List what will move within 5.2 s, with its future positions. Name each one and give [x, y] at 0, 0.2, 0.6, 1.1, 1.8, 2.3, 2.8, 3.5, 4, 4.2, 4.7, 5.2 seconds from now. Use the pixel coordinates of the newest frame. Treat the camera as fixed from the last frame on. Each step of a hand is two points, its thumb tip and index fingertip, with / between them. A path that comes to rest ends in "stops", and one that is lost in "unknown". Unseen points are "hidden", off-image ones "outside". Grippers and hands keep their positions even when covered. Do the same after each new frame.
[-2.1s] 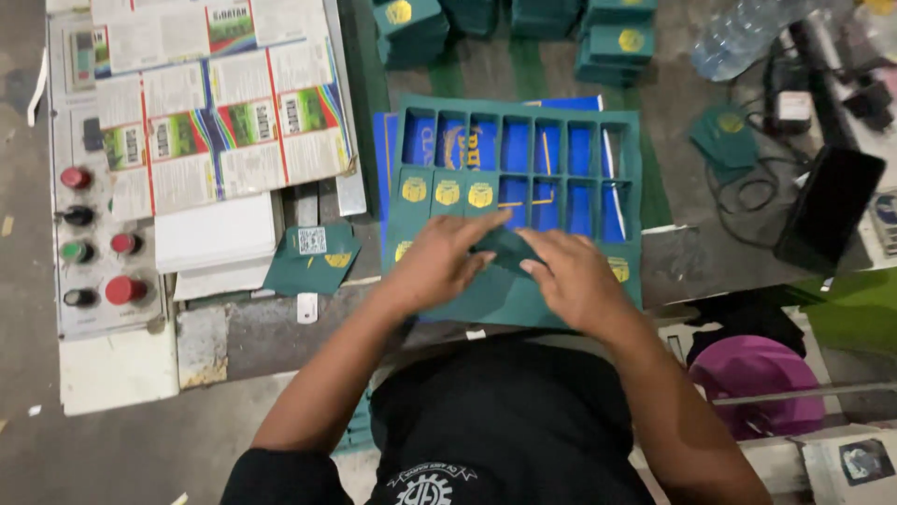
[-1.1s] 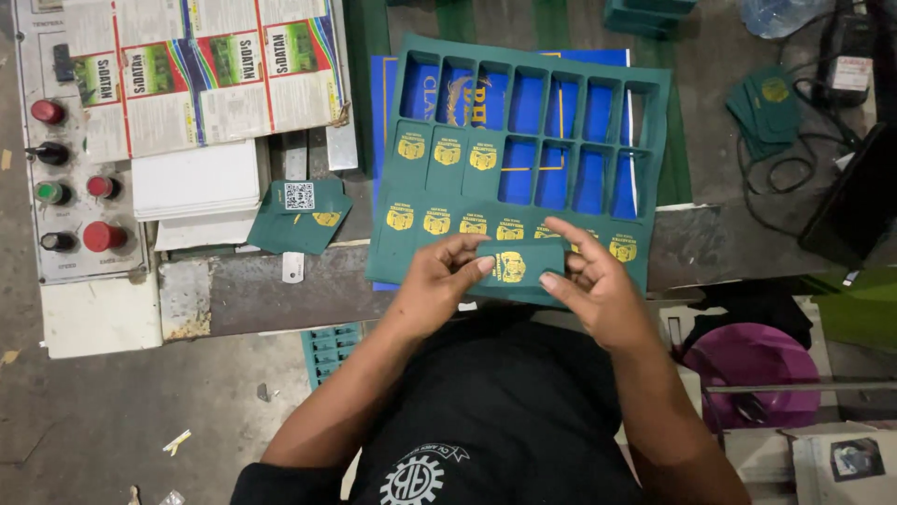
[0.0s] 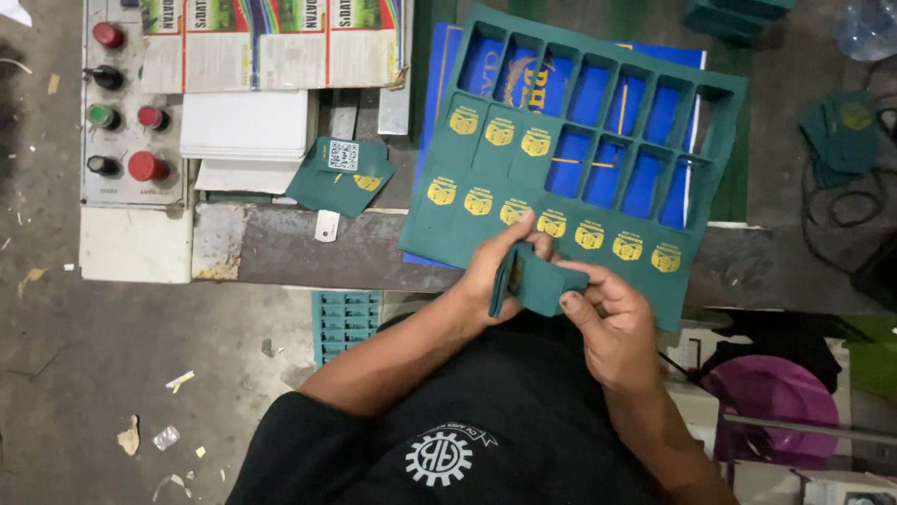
stack of green cards with yellow logo: [534, 283] [523, 281] [512, 278] [504, 276] [504, 272] [552, 263] [573, 259] [587, 254] [585, 244] [591, 271] [712, 146] outside
left hand: [523, 211]/[535, 261] [528, 213]/[531, 267] [527, 215]/[530, 265] [526, 217]/[524, 269] [527, 216]/[526, 269] [512, 222]/[524, 246] [534, 267]/[548, 228] [570, 260]/[565, 250] [568, 248]/[557, 247] [565, 277]/[550, 263] [514, 217]/[509, 218] [513, 233]/[510, 228]
right hand: [564, 294]/[558, 266] [563, 297]/[556, 269] [561, 295]/[549, 269] [565, 295]/[556, 282] [563, 289]/[549, 285] [572, 293]/[573, 259] [587, 276]/[583, 245] [597, 277]/[600, 249] [606, 264]/[596, 238] [604, 271]/[602, 233] [755, 156]/[757, 146] outside

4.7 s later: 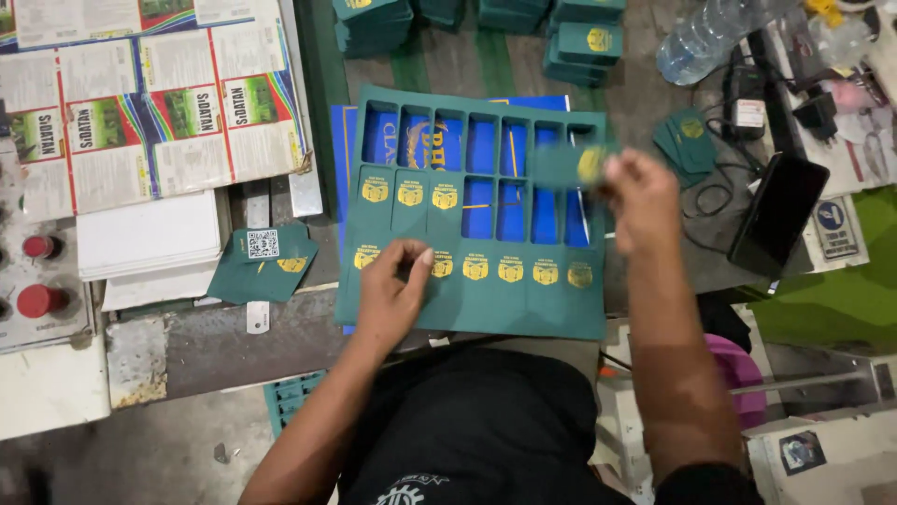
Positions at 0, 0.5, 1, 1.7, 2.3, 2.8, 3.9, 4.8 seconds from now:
stack of green cards with yellow logo: [572, 166] [601, 22] stops
stack of green cards with yellow logo: [444, 206] [444, 206] [444, 206] [444, 206] [444, 206] [444, 206] [449, 198] [485, 192]
left hand: [430, 255]/[426, 256] [434, 270]/[430, 265] [435, 267]/[431, 260] [448, 143]/[443, 133] [443, 137]/[431, 124] [435, 143]/[424, 139] [448, 158]/[424, 166] [499, 202]/[476, 188]
right hand: [610, 166]/[609, 158] [633, 18]/[632, 21] [627, 27]/[648, 18] [485, 191]/[490, 164] [482, 163]/[480, 163] [492, 128]/[474, 145] [473, 139]/[442, 151] [464, 137]/[431, 158]

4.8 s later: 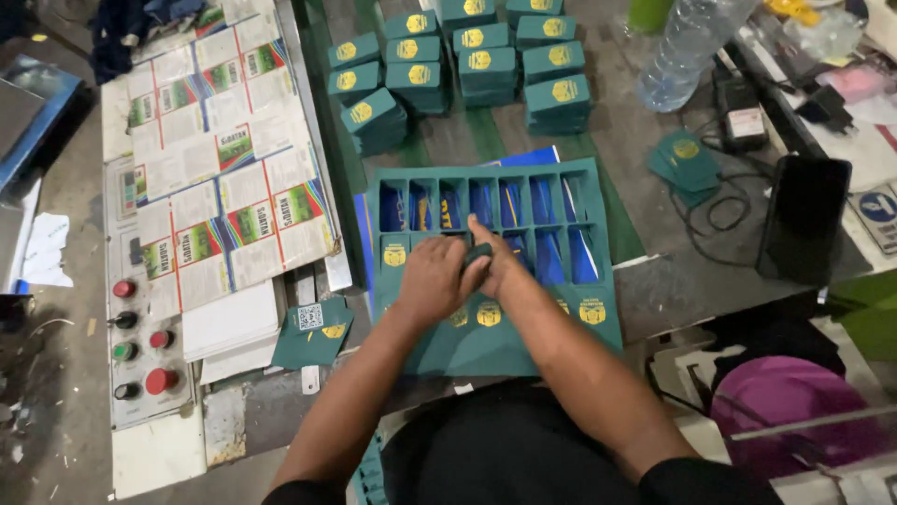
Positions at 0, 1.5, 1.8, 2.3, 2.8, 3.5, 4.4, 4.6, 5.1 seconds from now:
stack of green cards with yellow logo: [476, 258] [459, 335] [490, 345] [498, 347] [495, 376] [475, 387] [467, 396] [500, 384] [501, 341]
left hand: [484, 265]/[464, 256] [438, 337]/[430, 315] [476, 359]/[475, 326] [474, 355]/[455, 318] [453, 328]/[472, 351] [467, 335]/[481, 362] [464, 338]/[475, 372] [450, 338]/[473, 359] [486, 358]/[474, 323]
right hand: [470, 215]/[445, 237] [474, 352]/[471, 315] [501, 359]/[490, 328] [521, 357]/[527, 319] [510, 400]/[499, 357] [505, 384]/[491, 364] [508, 384]/[496, 390] [533, 371]/[524, 363] [523, 349]/[513, 319]

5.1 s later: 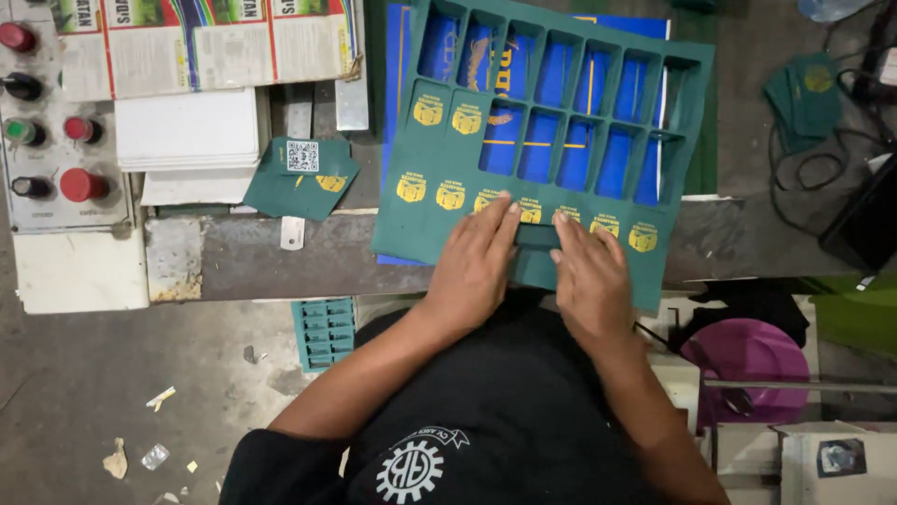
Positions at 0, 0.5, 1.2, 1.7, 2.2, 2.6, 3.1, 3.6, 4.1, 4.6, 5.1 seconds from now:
stack of green cards with yellow logo: [535, 237] [538, 241] outside outside outside stops
pile of green die-cut sheets: [538, 149] [538, 149] [538, 149] [538, 149] [538, 149] [538, 149] [538, 149] [538, 149] [545, 130] [548, 129] [554, 143]
left hand: [513, 252]/[514, 210] [506, 256]/[511, 213] outside outside outside [409, 103]/[379, 77] [431, 87]/[381, 57] [429, 65]/[380, 50] [425, 58]/[426, 64] [418, 35]/[410, 75] [424, 41]/[392, 48]
right hand: [557, 252]/[559, 216] [571, 254]/[568, 225] [567, 222]/[595, 178] [569, 226]/[586, 192] [565, 222]/[579, 191] [558, 234]/[575, 196] [499, 93]/[493, 78] [497, 89]/[488, 82] [495, 89]/[489, 83] [506, 28]/[481, 42] [496, 38]/[475, 72]

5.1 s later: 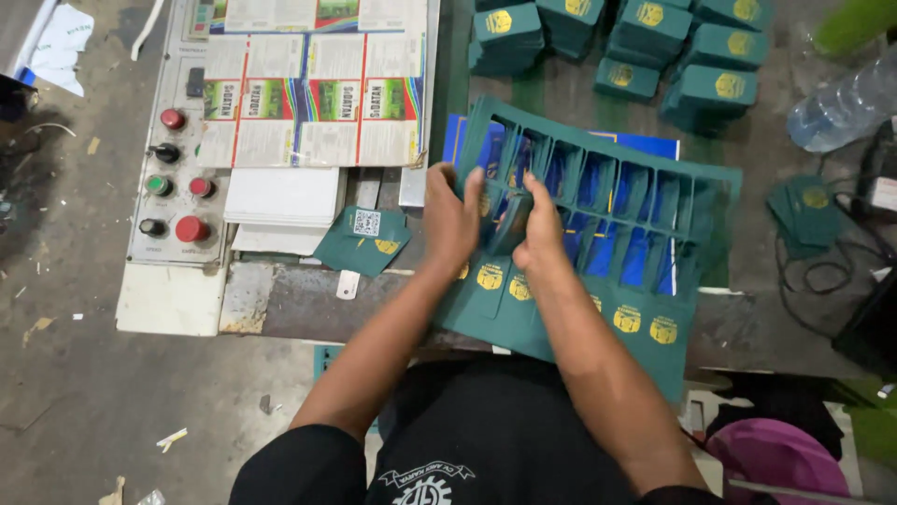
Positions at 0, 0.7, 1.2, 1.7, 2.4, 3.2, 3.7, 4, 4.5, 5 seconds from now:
stack of green cards with yellow logo: [509, 222] [518, 219] [513, 265] [458, 223] [475, 256] [551, 310] [551, 309] [553, 324] [545, 335] [539, 343]
left hand: [480, 168]/[456, 171] [526, 245]/[514, 219] [502, 292]/[511, 275] [457, 214]/[447, 213] [471, 251]/[463, 250] [538, 324]/[536, 274] [524, 320]/[521, 277] [525, 292]/[516, 278] [515, 281]/[522, 307] [518, 288]/[535, 321]
right hand: [531, 171]/[513, 192] [525, 171]/[512, 196] [523, 178]/[505, 202] [529, 181]/[507, 204] [536, 228]/[539, 223] [552, 329]/[584, 277] [569, 325]/[584, 286] [566, 341]/[575, 309] [564, 360]/[559, 317] [562, 357]/[557, 324]

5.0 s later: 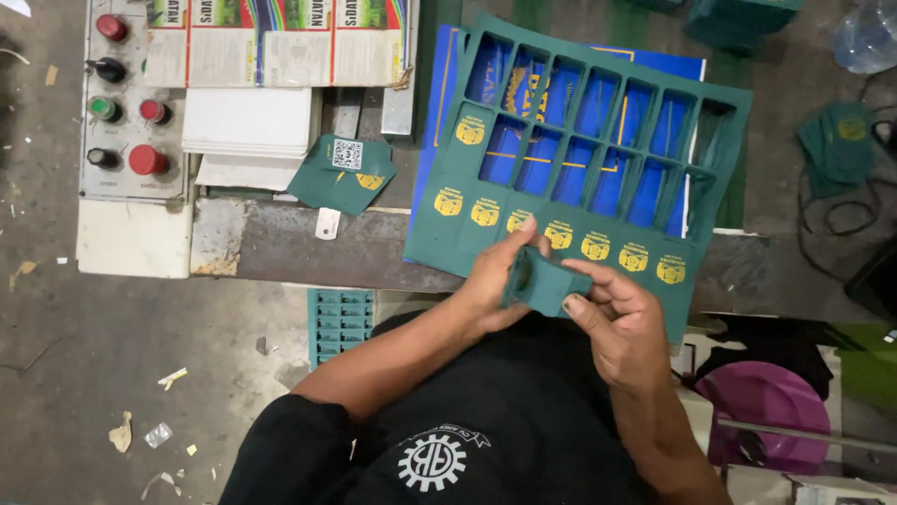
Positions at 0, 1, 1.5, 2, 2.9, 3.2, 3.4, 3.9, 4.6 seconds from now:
stack of green cards with yellow logo: [544, 283] [525, 285] [519, 284] [516, 284] [515, 285] [515, 285] [517, 285] [554, 278] [580, 262]
left hand: [524, 219]/[540, 257] [530, 224]/[539, 263] [526, 225]/[536, 266] [523, 225]/[535, 266] [525, 224]/[534, 269] [527, 224]/[535, 269] [528, 224]/[536, 269] [515, 221]/[530, 249] [552, 269]/[565, 229]
right hand: [568, 300]/[566, 263] [559, 303]/[554, 268] [557, 304]/[551, 288] [560, 302]/[548, 289] [561, 302]/[550, 301] [563, 300]/[550, 299] [565, 299]/[551, 301] [597, 296]/[576, 260] [606, 277]/[607, 240]

